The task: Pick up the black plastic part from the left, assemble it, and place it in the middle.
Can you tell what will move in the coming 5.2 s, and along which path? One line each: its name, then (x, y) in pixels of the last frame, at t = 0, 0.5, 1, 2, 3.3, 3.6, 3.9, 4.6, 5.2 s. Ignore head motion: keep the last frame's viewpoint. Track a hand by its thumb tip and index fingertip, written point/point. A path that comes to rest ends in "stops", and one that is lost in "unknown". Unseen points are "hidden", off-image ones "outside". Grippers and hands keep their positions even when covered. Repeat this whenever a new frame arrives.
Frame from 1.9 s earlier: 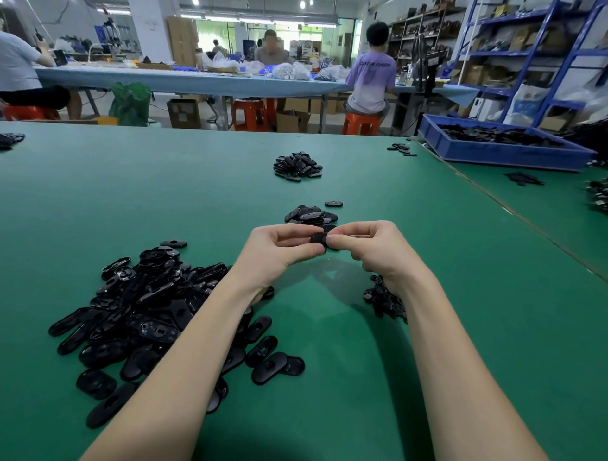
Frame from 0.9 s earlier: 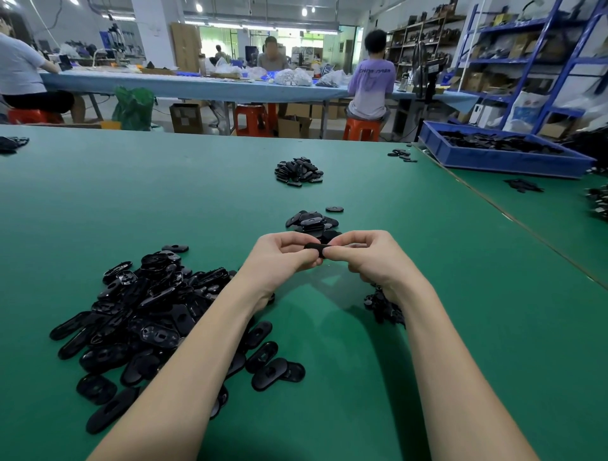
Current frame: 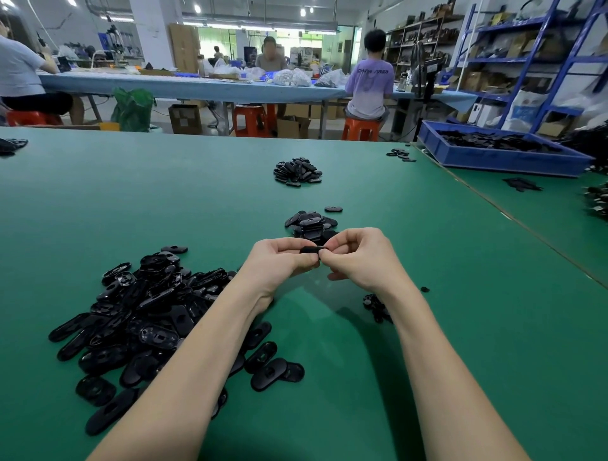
black oval plastic part: (312, 250) (313, 248) (313, 250) (312, 249) (332, 233) (331, 234) hidden hidden hidden
black oval plastic part: hidden hidden hidden hidden (260, 298) (260, 298) (260, 298) (307, 269) (319, 262)
left hand: (317, 263)/(316, 249) (317, 262)/(318, 249) (317, 261)/(318, 250) (316, 260)/(317, 250) (293, 245)/(291, 253) (296, 239)/(293, 252) (275, 216)/(285, 245) (296, 245)/(306, 250) (315, 263)/(319, 255)
right hand: (322, 253)/(325, 254) (322, 254)/(326, 254) (321, 256)/(325, 256) (319, 256)/(325, 255) (338, 223)/(341, 227) (342, 225)/(341, 226) (289, 274)/(293, 272) (316, 257)/(323, 275) (364, 309)/(363, 299)

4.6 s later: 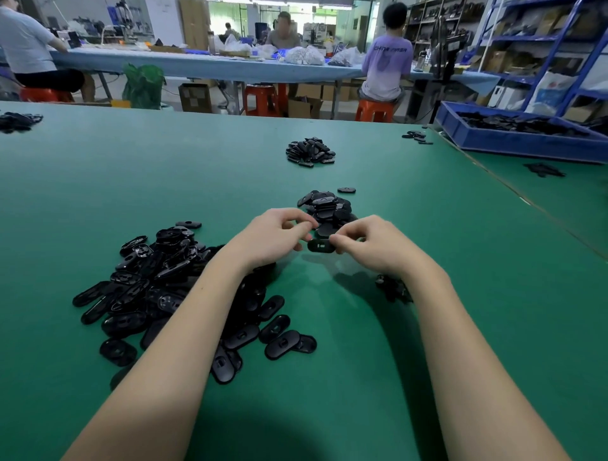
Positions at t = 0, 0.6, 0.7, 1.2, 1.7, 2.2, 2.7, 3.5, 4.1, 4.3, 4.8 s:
black oval plastic part: (321, 246) (334, 239) (334, 238) (336, 238) (335, 236) (336, 239) (337, 231) (326, 233) (327, 235) (327, 233) (329, 225)
left hand: (310, 222)/(320, 228) (328, 240)/(333, 233) (328, 239)/(333, 232) (330, 241)/(335, 231) (334, 240)/(338, 230) (333, 244)/(340, 234) (333, 234)/(339, 225) (324, 245)/(331, 234) (326, 246)/(328, 237) (318, 237)/(318, 228) (280, 215)/(289, 213)
right hand: (330, 235)/(336, 253) (377, 288)/(376, 278) (375, 287)/(374, 278) (352, 236)/(350, 234) (339, 235)/(344, 228) (336, 238)/(348, 230) (341, 231)/(337, 235) (334, 237)/(335, 237) (332, 239)/(337, 241) (332, 243)/(331, 229) (337, 228)/(336, 217)

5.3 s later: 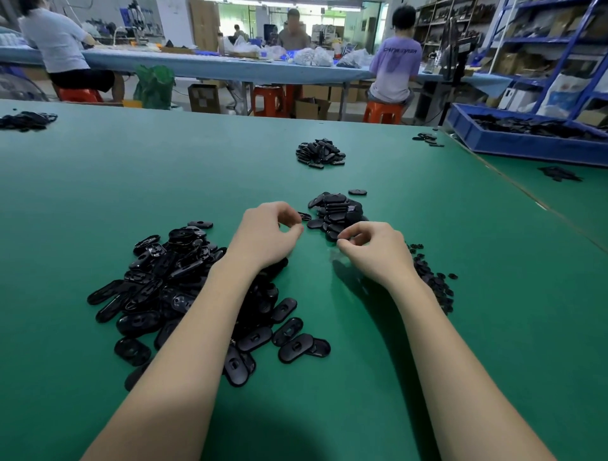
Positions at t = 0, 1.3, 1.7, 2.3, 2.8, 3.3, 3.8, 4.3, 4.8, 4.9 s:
black oval plastic part: hidden (341, 229) (347, 241) stops
left hand: (299, 225)/(301, 223) (346, 238)/(347, 218) (339, 242)/(343, 234) (330, 251)/(340, 235) (334, 248)/(339, 239) (335, 247)/(340, 238) (335, 245)/(340, 234) (340, 243)/(345, 232) stops
right hand: (342, 240)/(339, 242) (351, 227)/(348, 223) (384, 242)/(384, 248) (404, 264)/(395, 261) (388, 277)/(390, 269) (364, 240)/(367, 243) (358, 234)/(353, 231) (354, 233)/(354, 230) (353, 237)/(357, 235) (351, 238)/(357, 233)

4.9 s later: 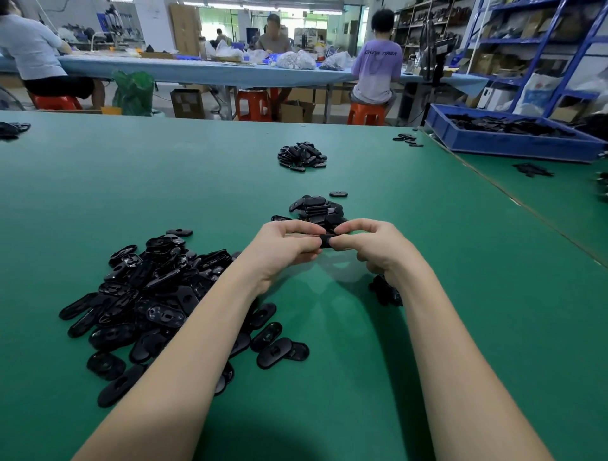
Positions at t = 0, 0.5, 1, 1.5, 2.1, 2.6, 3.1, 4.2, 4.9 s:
black oval plastic part: (326, 240) (324, 243) (319, 243) (317, 246) (315, 245) (323, 196) (317, 200) stops
black oval plastic part: hidden hidden hidden hidden hidden hidden hidden (318, 245) (308, 254)
left hand: (318, 244)/(323, 236) (319, 249)/(317, 240) (320, 250)/(316, 242) (319, 255)/(315, 245) (315, 255)/(316, 241) (314, 194)/(317, 187) (303, 228)/(303, 224) (320, 249)/(326, 239) (300, 252)/(310, 236)
right hand: (329, 241)/(336, 236) (322, 243)/(328, 241) (325, 247)/(330, 247) (321, 251)/(330, 251) (325, 245)/(329, 246) (346, 248)/(343, 246) (335, 252)/(329, 253) (384, 257)/(369, 243) (380, 253)/(371, 249)

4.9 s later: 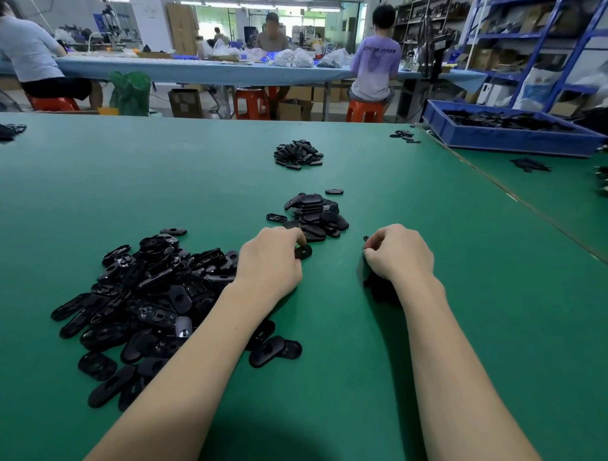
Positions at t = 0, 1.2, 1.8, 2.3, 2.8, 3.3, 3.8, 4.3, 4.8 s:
black oval plastic part: (302, 252) (319, 245) (320, 247) (314, 243) (309, 248) (313, 251) (313, 252) (308, 246) (291, 212)
left hand: (294, 250)/(304, 234) (313, 247)/(322, 231) (315, 253)/(326, 242) (313, 245)/(322, 237) (313, 249)/(316, 246) (314, 256)/(317, 255) (313, 256)/(317, 255) (309, 248)/(308, 238) (286, 215)/(286, 207)
right hand: (375, 250)/(366, 246) (330, 243)/(332, 242) (323, 245)/(326, 245) (316, 245)/(328, 246) (318, 249)/(323, 249) (317, 257)/(324, 255) (319, 259)/(326, 257) (321, 242)/(325, 240) (318, 249)/(317, 246)

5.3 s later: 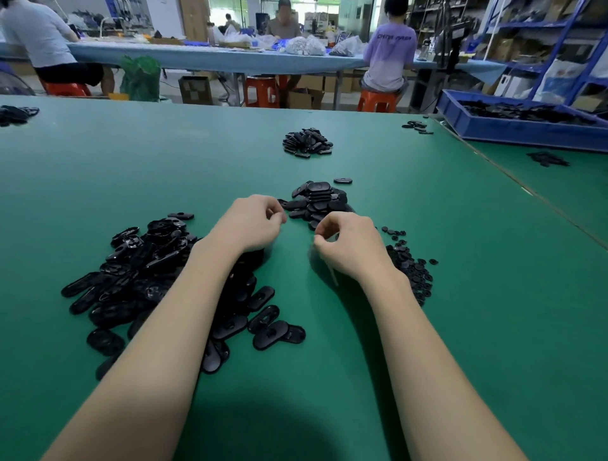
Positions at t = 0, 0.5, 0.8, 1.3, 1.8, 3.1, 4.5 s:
black oval plastic part: hidden (253, 252) (253, 253) (290, 232) (322, 235) stops
left hand: (276, 214)/(285, 222) (261, 200)/(274, 215) (265, 202)/(274, 220) (278, 210)/(286, 218) (320, 231)/(330, 219) (321, 240)/(319, 228) (319, 238)/(323, 229)
right hand: (319, 236)/(315, 235) (267, 246)/(260, 233) (264, 249)/(258, 239) (302, 224)/(295, 227) (373, 229)/(361, 231) (341, 228)/(340, 228) (323, 234)/(333, 233)

